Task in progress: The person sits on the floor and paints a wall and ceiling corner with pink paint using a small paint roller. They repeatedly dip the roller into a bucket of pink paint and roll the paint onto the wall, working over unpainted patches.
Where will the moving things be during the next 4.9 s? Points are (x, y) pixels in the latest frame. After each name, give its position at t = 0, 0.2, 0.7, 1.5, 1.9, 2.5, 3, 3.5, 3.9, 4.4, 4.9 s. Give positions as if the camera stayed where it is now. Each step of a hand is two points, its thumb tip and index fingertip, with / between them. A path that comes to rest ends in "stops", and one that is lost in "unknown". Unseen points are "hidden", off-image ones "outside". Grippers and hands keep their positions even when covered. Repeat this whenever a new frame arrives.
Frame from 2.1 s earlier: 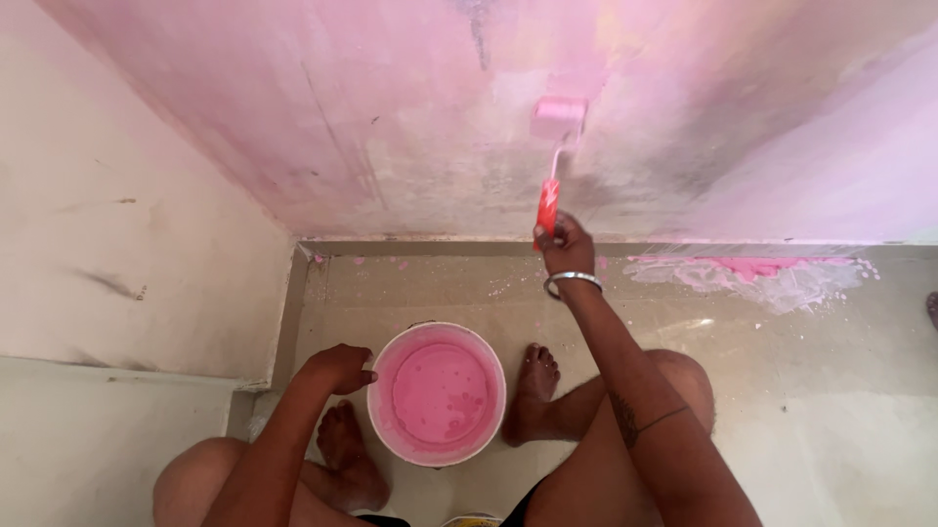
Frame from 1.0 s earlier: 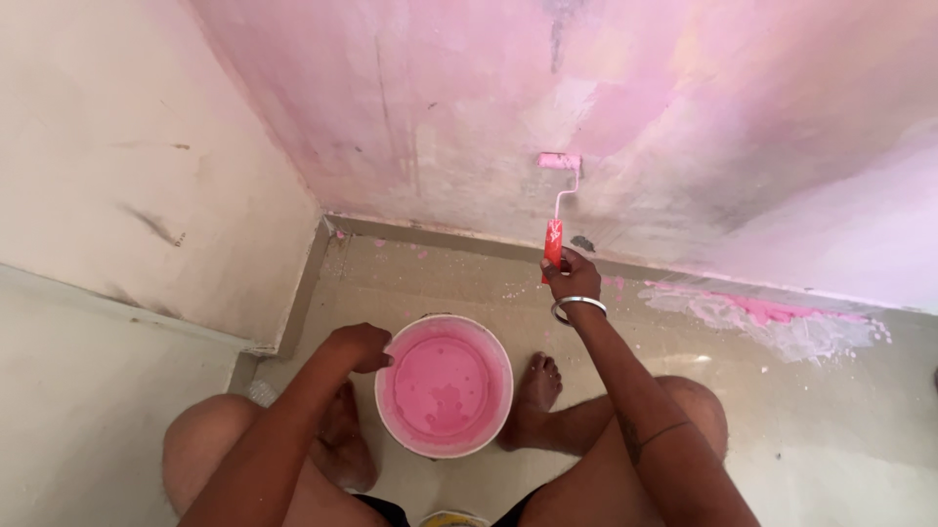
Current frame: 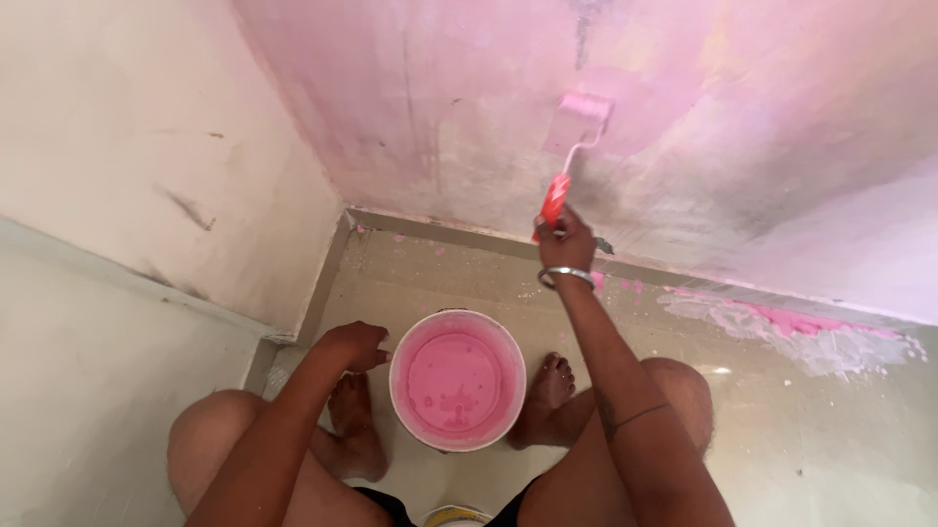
small paint roller with red handle: (570, 155) (569, 158) (542, 153) (523, 153) (517, 194) (498, 163) (480, 142) (471, 160) (468, 179) (439, 151) (421, 140)
left hand: (386, 359)/(382, 338) (377, 362)/(371, 342) (386, 357)/(381, 337) (377, 357)/(371, 336) (359, 361)/(349, 345) (360, 362)/(350, 349) (372, 356)/(363, 341) (364, 357)/(354, 343) (351, 360)/(340, 349) (360, 353)/(349, 340) (367, 347)/(357, 337)
right hand: (537, 220)/(549, 207) (541, 222)/(549, 208) (530, 219)/(542, 199) (500, 217)/(508, 211) (501, 246)/(513, 245) (481, 224)/(493, 226) (470, 208)/(481, 208) (455, 219)/(472, 224) (453, 232)/(469, 237) (428, 211)/(445, 218) (414, 203)/(434, 206)

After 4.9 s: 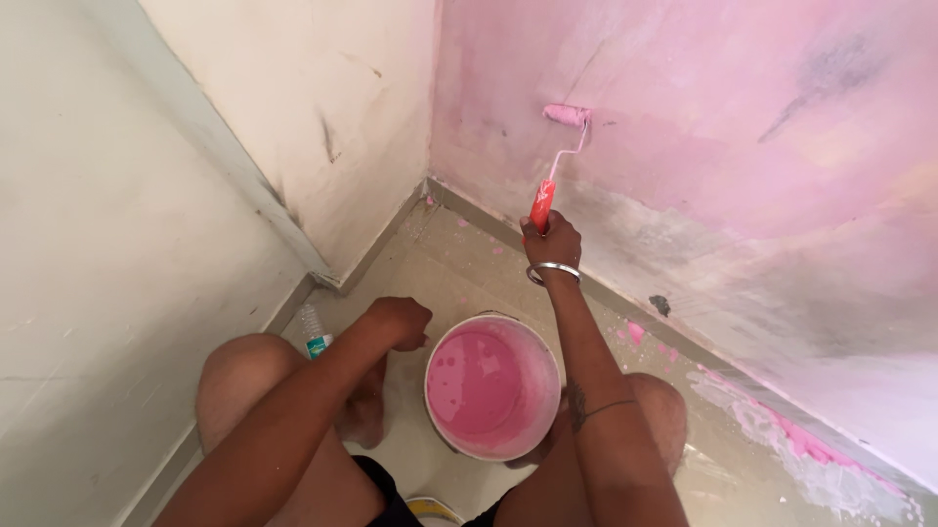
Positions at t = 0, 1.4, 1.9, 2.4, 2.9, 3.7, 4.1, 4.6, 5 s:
small paint roller with red handle: (555, 164) (669, 180) (681, 180) (696, 191) (726, 213) (786, 230) (787, 223) (783, 206) (824, 260)
left hand: (425, 344)/(415, 329) (427, 360)/(422, 339) (419, 360)/(419, 336) (416, 359)/(418, 335) (418, 362)/(420, 337) (428, 363)/(428, 338) (431, 360)/(432, 336) (457, 357)/(453, 334) (443, 352)/(440, 329)
right hand: (524, 222)/(539, 231) (621, 237)/(630, 241) (627, 235)/(638, 243) (640, 240)/(646, 250) (670, 255)/(674, 263) (719, 277)/(718, 278) (710, 261)/(714, 258) (728, 267)/(741, 260) (763, 303)/(772, 301)

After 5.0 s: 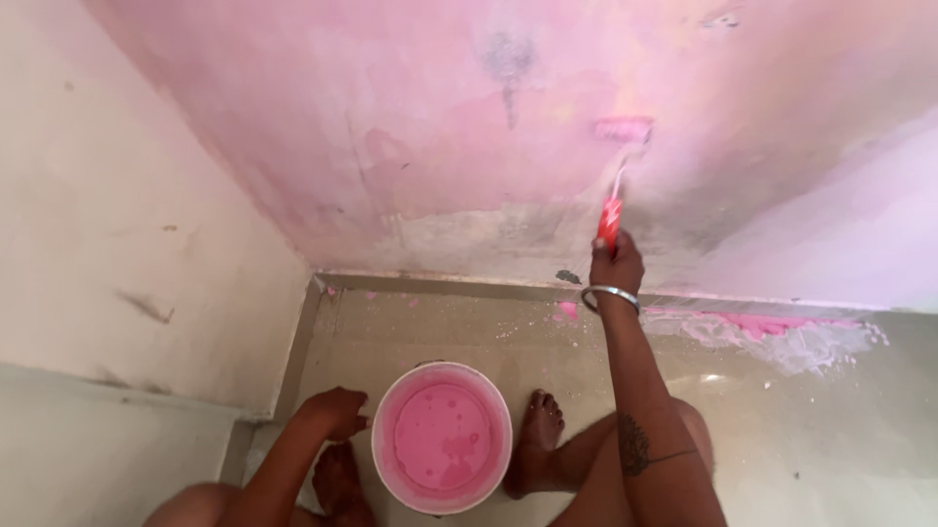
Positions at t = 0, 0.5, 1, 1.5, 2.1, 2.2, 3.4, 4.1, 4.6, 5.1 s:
small paint roller with red handle: (619, 180) (621, 180) (654, 155) (648, 181) (613, 222) (636, 187) (624, 197) (654, 173) (650, 178) (647, 182)
left hand: (369, 425)/(361, 404) (383, 420)/(377, 399) (373, 415)/(368, 391) (391, 354)/(383, 332) (359, 419)/(350, 393) (366, 411)/(359, 386) (371, 424)/(364, 399) (392, 421)/(386, 402) (609, 504)/(617, 429) outside/(860, 466)
right hand: (597, 237)/(605, 232) (590, 238)/(587, 237) (627, 220)/(628, 208) (624, 243)/(621, 236) (596, 271)/(592, 276) (614, 244)/(621, 232) (605, 248)/(620, 227) (633, 231)/(635, 221) (626, 237)/(630, 225) (627, 239)/(627, 224)

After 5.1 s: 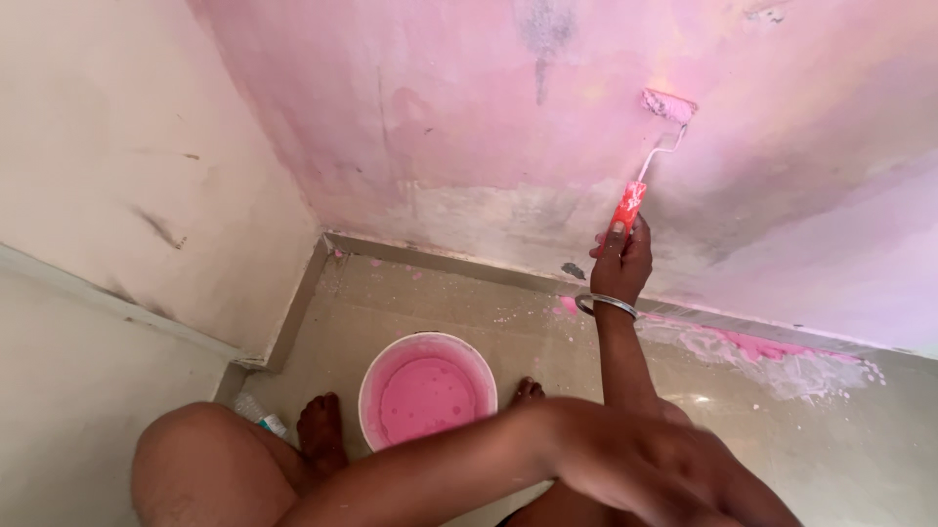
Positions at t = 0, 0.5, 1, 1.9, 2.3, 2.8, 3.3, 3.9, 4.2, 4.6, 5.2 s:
small paint roller with red handle: (645, 167) (652, 143) (648, 136) (620, 181) (608, 209) (597, 219) (582, 235) (583, 230) (572, 228) (561, 228) (559, 218)
left hand: outside/(787, 438) (391, 249)/(357, 196) (345, 345)/(338, 316) (331, 348)/(322, 324) (321, 363)/(314, 337) (311, 369)/(305, 345) stops
right hand: (617, 222)/(621, 208) (612, 201)/(624, 183) (614, 198)/(630, 179) (597, 230)/(593, 235) (587, 253)/(589, 263) (568, 263)/(566, 269) (558, 268)/(560, 272) (564, 277)/(573, 276) (552, 276)/(562, 276) (545, 277)/(554, 280) (545, 265)/(555, 265)

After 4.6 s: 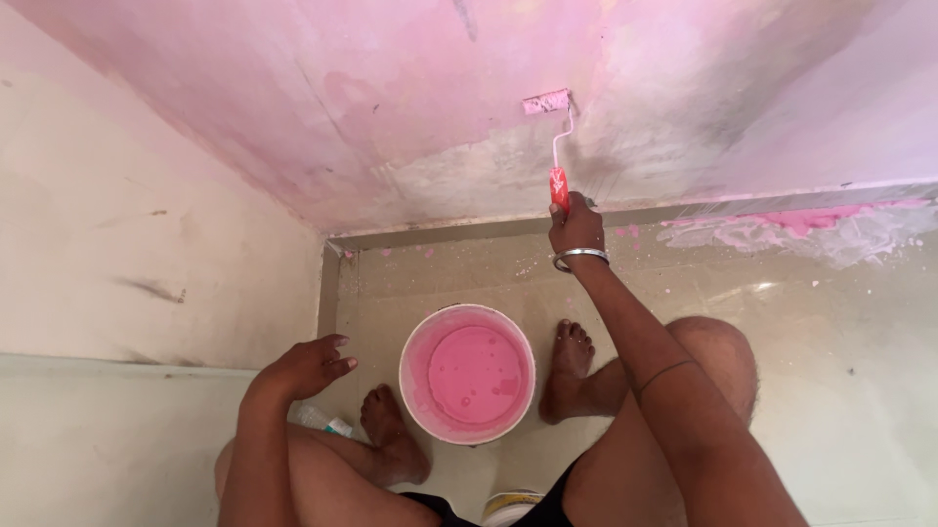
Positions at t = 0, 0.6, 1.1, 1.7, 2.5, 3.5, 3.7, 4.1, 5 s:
small paint roller with red handle: (555, 152) (549, 142) (627, 143) (427, 151) (544, 131) (625, 111) (557, 107) (385, 110) (609, 166)
left hand: (352, 362)/(342, 340) (354, 364)/(343, 340) (361, 351)/(350, 327) (336, 353)/(326, 329) (342, 363)/(335, 333) (352, 368)/(344, 341) (359, 365)/(351, 339) (332, 385)/(318, 361) (390, 353)/(381, 328)
right hand: (553, 209)/(564, 209) (549, 197)/(560, 193) (660, 188)/(670, 169) (472, 170)/(473, 148) (585, 168)/(584, 150) (657, 160)/(671, 140) (593, 150)/(598, 129) (434, 151)/(440, 124) (600, 204)/(609, 212)

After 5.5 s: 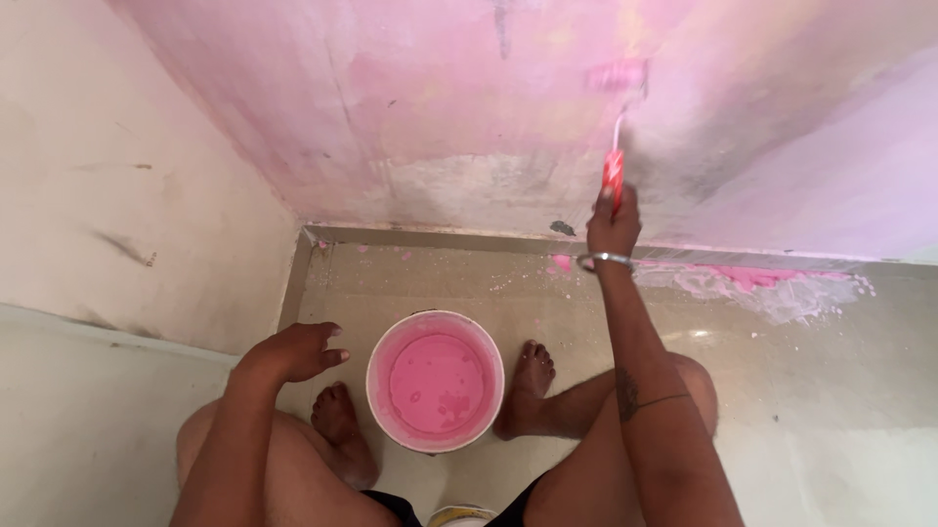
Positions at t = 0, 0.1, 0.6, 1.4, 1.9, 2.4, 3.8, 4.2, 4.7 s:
small paint roller with red handle: (617, 133) (629, 101) (597, 155) (572, 115) (600, 80) (636, 96) (410, 341) (428, 388) (450, 449)
white bucket of pink paint: (435, 381) (435, 381) (435, 381) (435, 381) (435, 381) (435, 381) (437, 371) (441, 374) (463, 400)
left hand: (345, 356)/(334, 330) (347, 355)/(336, 329) (331, 359)/(321, 333) (333, 363)/(324, 337) (341, 360)/(330, 335) (337, 359)/(327, 332) (361, 342)/(365, 338) (368, 349)/(373, 348) (398, 403)/(386, 379)
right hand: (607, 184)/(607, 183) (617, 159)/(615, 158) (582, 200)/(584, 201) (546, 167)/(546, 172) (567, 135)/(552, 148) (609, 138)/(584, 152) (425, 361)/(428, 351) (449, 393)/(454, 389) (455, 436)/(465, 418)

